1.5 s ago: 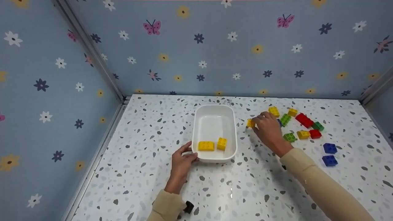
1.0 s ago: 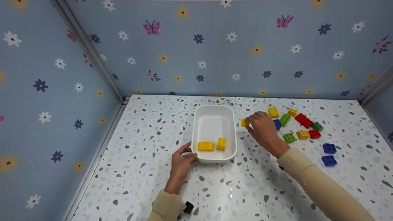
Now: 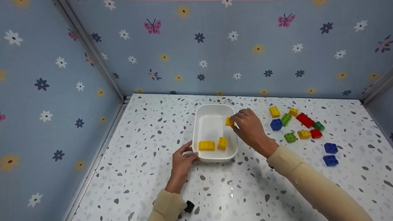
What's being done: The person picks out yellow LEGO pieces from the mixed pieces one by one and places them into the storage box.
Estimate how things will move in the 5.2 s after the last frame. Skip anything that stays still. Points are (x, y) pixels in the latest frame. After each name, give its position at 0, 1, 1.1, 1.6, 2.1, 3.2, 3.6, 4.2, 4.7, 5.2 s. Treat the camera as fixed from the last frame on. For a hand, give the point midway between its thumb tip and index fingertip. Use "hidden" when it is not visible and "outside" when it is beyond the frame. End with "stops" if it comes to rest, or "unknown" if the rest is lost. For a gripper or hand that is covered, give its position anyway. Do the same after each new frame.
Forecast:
small square yellow LEGO brick: (230, 122) (218, 125) (217, 125) (214, 126) (211, 127) (210, 130) (209, 133) (209, 135) stops
right hand: (227, 121) (215, 123) (214, 123) (212, 123) (208, 124) (207, 125) (206, 128) (206, 130) stops

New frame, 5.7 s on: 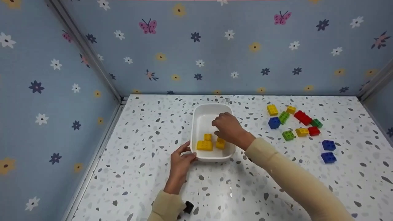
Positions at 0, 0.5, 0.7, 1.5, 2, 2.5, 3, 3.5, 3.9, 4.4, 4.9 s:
right hand: (210, 127) (214, 128) (217, 127) (232, 124) (243, 121) (255, 115) (262, 109) (267, 108) stops

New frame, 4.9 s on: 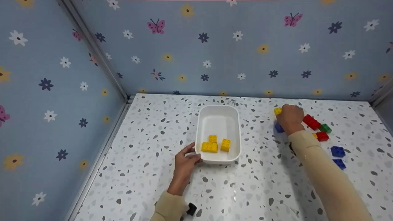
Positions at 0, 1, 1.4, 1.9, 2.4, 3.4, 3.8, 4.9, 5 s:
rectangular bright yellow LEGO brick: (278, 112) (278, 112) (277, 112) (272, 111) (264, 115) (252, 116) (245, 118) (227, 124) (226, 124)
right hand: (277, 112) (278, 113) (276, 111) (271, 110) (263, 114) (251, 116) (245, 118) (226, 124) (225, 124)

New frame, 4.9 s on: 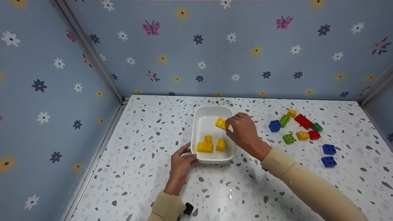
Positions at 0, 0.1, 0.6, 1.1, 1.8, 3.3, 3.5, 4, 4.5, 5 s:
rectangular bright yellow LEGO brick: (222, 124) (221, 124) (220, 125) (218, 126) (218, 129) stops
right hand: (221, 124) (220, 124) (218, 124) (217, 123) (218, 124) (218, 127) (218, 127) (220, 122) (232, 120) (242, 122)

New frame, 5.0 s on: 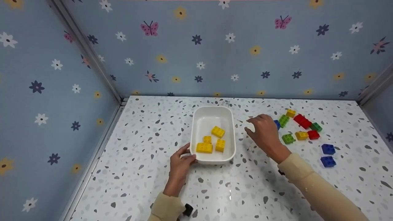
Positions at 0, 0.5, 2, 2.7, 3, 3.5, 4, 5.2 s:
right hand: (242, 123) (251, 126) (284, 131) (297, 131) (298, 132) (297, 133) (297, 133) (295, 128)

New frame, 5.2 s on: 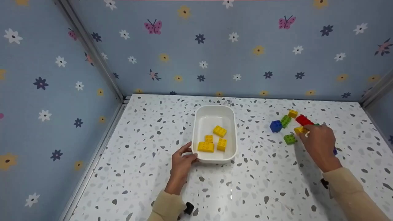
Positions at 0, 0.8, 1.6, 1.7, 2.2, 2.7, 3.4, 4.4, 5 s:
golden yellow LEGO brick: (301, 130) (287, 126) (269, 124) (266, 124) (253, 124) (243, 123) (229, 123) (213, 123) (206, 126)
right hand: (297, 129) (284, 125) (265, 122) (262, 122) (250, 123) (239, 122) (225, 122) (209, 121) (204, 122)

